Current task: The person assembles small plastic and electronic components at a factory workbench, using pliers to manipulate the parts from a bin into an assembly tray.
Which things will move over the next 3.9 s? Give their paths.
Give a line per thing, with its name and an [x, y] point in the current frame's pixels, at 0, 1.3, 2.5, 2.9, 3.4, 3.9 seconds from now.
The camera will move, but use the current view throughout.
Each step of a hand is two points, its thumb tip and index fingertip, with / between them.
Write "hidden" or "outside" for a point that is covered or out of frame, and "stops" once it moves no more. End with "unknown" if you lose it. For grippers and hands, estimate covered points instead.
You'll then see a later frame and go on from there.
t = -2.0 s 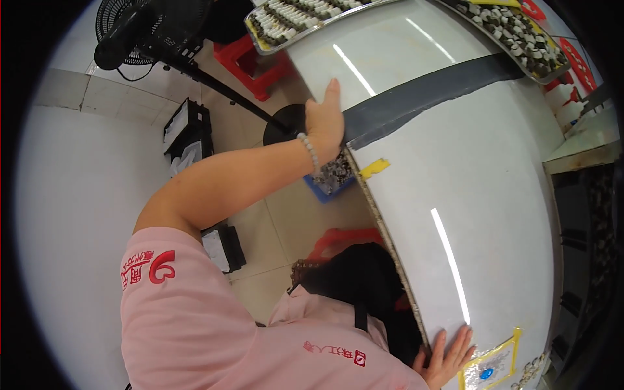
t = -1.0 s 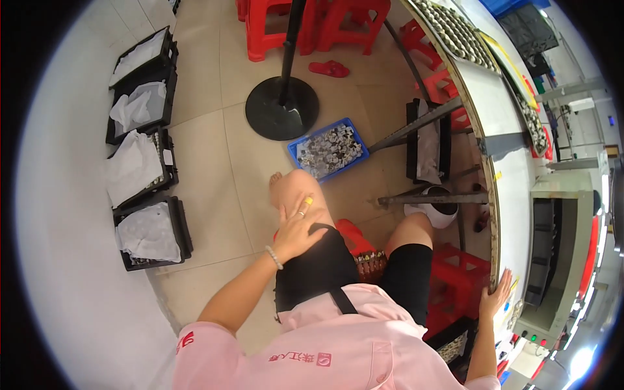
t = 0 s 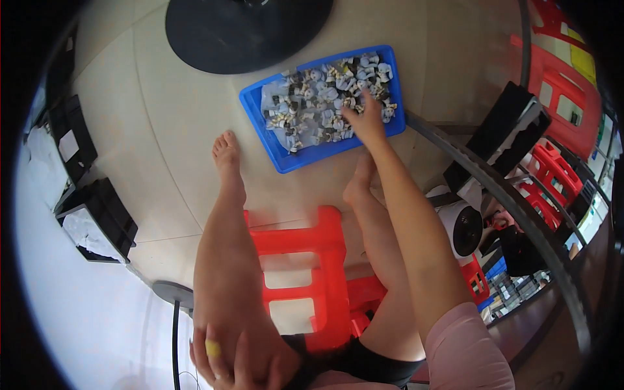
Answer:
left hand: [256, 364]/[228, 347] [221, 136]/[222, 141] [220, 136]/[222, 140] [220, 137]/[220, 140] stops
right hand: [319, 108]/[342, 87] [284, 145]/[278, 131] [298, 147]/[295, 136] [335, 126]/[328, 119] [279, 126]/[269, 116] [329, 134]/[321, 120]

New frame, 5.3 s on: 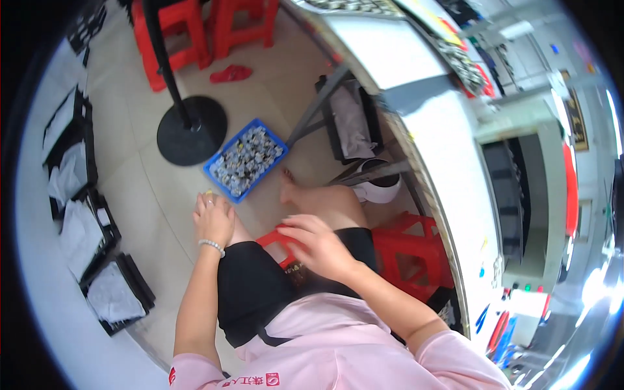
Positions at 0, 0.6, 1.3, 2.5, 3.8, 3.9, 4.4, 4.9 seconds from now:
empty yellow-rimmed tray: [431, 19] [431, 19] [431, 19] [431, 19] [413, 12] [417, 13] [478, 21] [413, 137]
left hand: [230, 209]/[221, 201] [296, 267]/[291, 261] [326, 298]/[326, 287] [265, 275]/[255, 269] [412, 23]/[407, 30] [420, 24]/[415, 27] [457, 5]/[453, 7] [356, 109]/[362, 103]
right hand: [298, 244]/[288, 230] [447, 277]/[464, 254] [454, 272]/[466, 249] [438, 295]/[438, 275] [442, 281]/[443, 261] [441, 282]/[442, 263] [447, 275]/[447, 256] [450, 271]/[454, 252]

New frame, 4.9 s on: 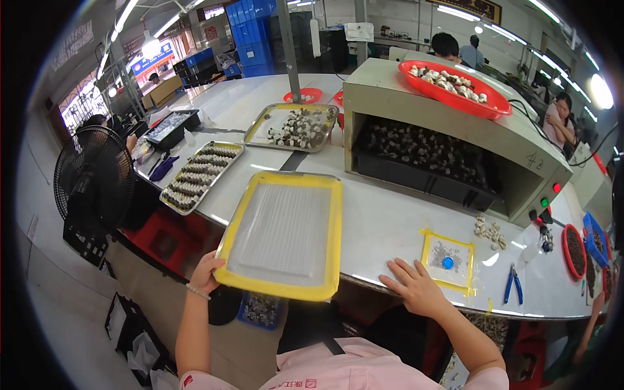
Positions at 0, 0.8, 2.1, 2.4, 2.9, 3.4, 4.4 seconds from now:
empty yellow-rimmed tray: [284, 232] [285, 210] [282, 205] stops
left hand: [221, 259]/[231, 249] [323, 255]/[317, 234] [328, 261]/[323, 246] [325, 257]/[321, 242] [328, 261]/[323, 248] [336, 269]/[333, 245] [423, 141]/[419, 132]

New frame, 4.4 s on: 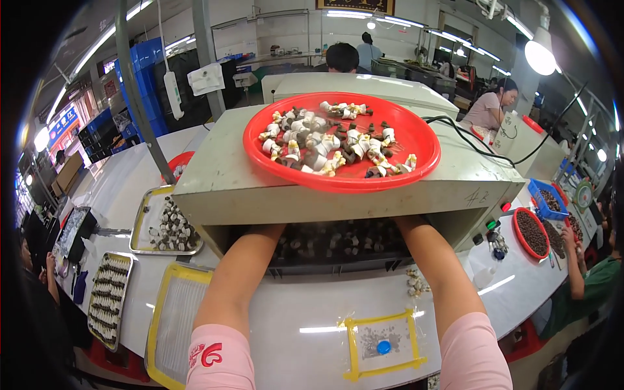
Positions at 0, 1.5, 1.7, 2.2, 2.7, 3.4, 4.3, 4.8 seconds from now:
handful of brown-and-white figurine parts: hidden hidden hidden hidden [336, 224] [341, 253] [282, 323] [285, 332]
left hand: [317, 198]/[311, 185] [330, 209]/[324, 198] [333, 226]/[328, 216] [334, 249]/[330, 240] [342, 219]/[337, 207] [345, 271]/[336, 240] [291, 335]/[273, 297] [296, 350]/[280, 328]
right hand: [356, 210]/[363, 187] [342, 209]/[350, 194] [340, 212]/[348, 199] [339, 212]/[346, 205] [345, 213]/[352, 202] [344, 272]/[344, 229] [300, 331]/[284, 300] [320, 295]/[312, 266]

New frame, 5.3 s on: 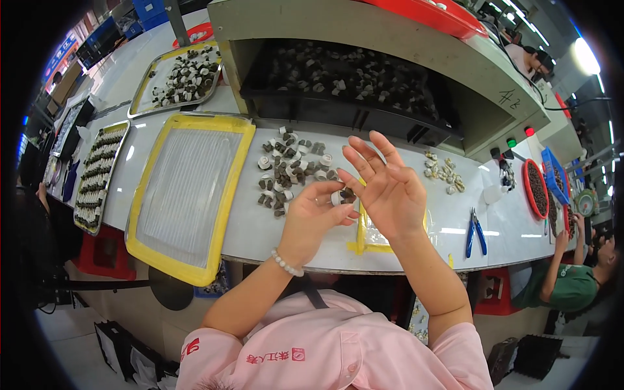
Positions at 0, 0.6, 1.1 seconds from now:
single brown-and-white figurine part: [342, 197] [338, 220] hidden
left hand: [347, 208]/[344, 187] [341, 233]/[347, 209] [343, 231]/[345, 230]
right hand: [391, 165]/[370, 133] [433, 198]/[424, 172] [425, 209]/[418, 194]

